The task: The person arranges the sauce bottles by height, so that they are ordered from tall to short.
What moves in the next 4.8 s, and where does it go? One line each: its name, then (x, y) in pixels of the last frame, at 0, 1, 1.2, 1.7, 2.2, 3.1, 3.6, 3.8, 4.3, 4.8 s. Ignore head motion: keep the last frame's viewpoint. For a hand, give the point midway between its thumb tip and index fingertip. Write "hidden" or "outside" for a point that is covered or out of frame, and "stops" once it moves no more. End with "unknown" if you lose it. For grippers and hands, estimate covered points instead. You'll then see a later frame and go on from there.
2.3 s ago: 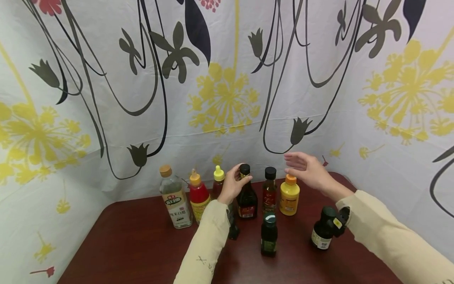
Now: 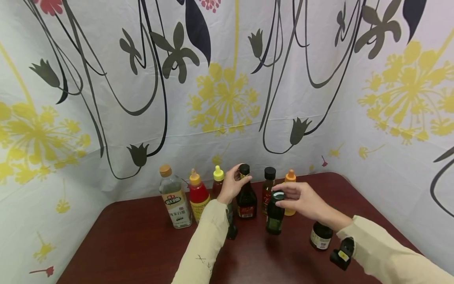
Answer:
small dark green bottle with green label: (275, 214) (313, 187) (312, 190) (309, 196) stops
right hand: (278, 196) (317, 167) (316, 172) (313, 179) (312, 179) (318, 169) (319, 189) (321, 195) (322, 205) (321, 212)

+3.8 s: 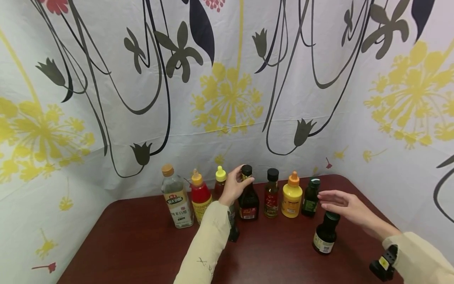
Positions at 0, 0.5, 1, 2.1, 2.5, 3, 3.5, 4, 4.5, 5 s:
squat dark bottle with white label: (326, 233) (326, 233) (326, 233) (333, 219) (336, 210) (335, 201) (331, 198) stops
right hand: (325, 198) (326, 208) (325, 216) (332, 202) (335, 192) (335, 183) (331, 180) (327, 179) (328, 176) (330, 166)

